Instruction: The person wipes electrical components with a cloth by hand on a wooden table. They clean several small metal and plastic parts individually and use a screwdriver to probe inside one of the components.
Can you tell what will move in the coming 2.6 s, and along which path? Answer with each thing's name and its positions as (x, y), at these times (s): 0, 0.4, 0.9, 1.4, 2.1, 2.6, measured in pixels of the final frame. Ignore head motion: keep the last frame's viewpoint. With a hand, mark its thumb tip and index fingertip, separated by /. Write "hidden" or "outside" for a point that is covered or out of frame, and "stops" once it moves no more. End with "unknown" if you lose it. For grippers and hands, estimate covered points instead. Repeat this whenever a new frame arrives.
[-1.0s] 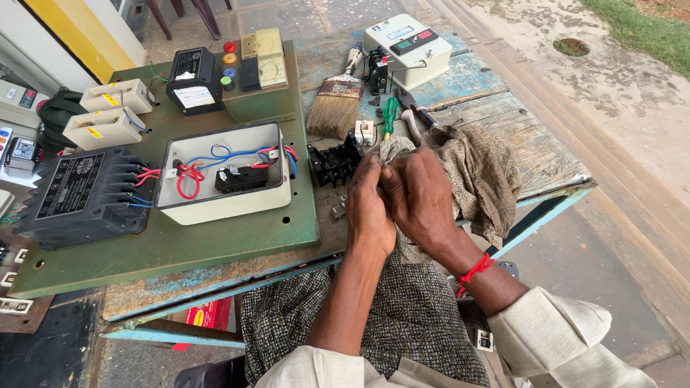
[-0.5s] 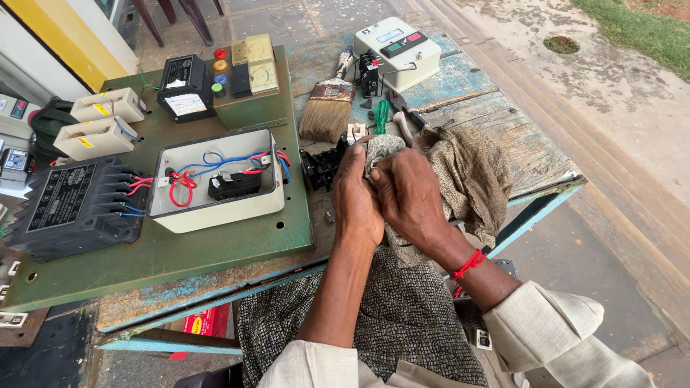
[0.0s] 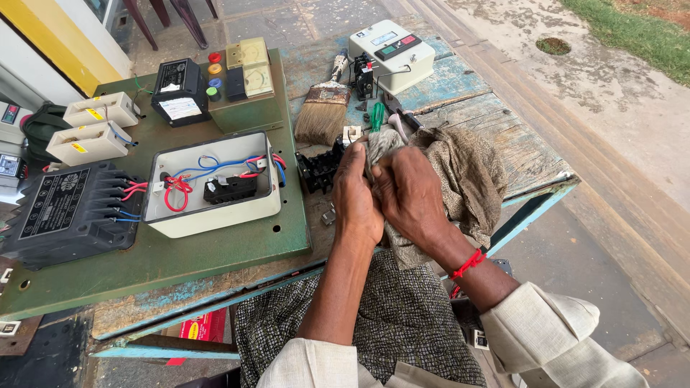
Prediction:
left hand: (356, 148)/(370, 140) (360, 151)/(375, 140) (362, 131)/(374, 120) (364, 136)/(380, 124) (362, 139)/(379, 132) (374, 142)/(388, 135)
right hand: (375, 167)/(386, 166) (379, 165)/(389, 165) (382, 156)/(392, 156) (388, 147)/(399, 147) (379, 137)/(388, 138) (384, 147)/(395, 145)

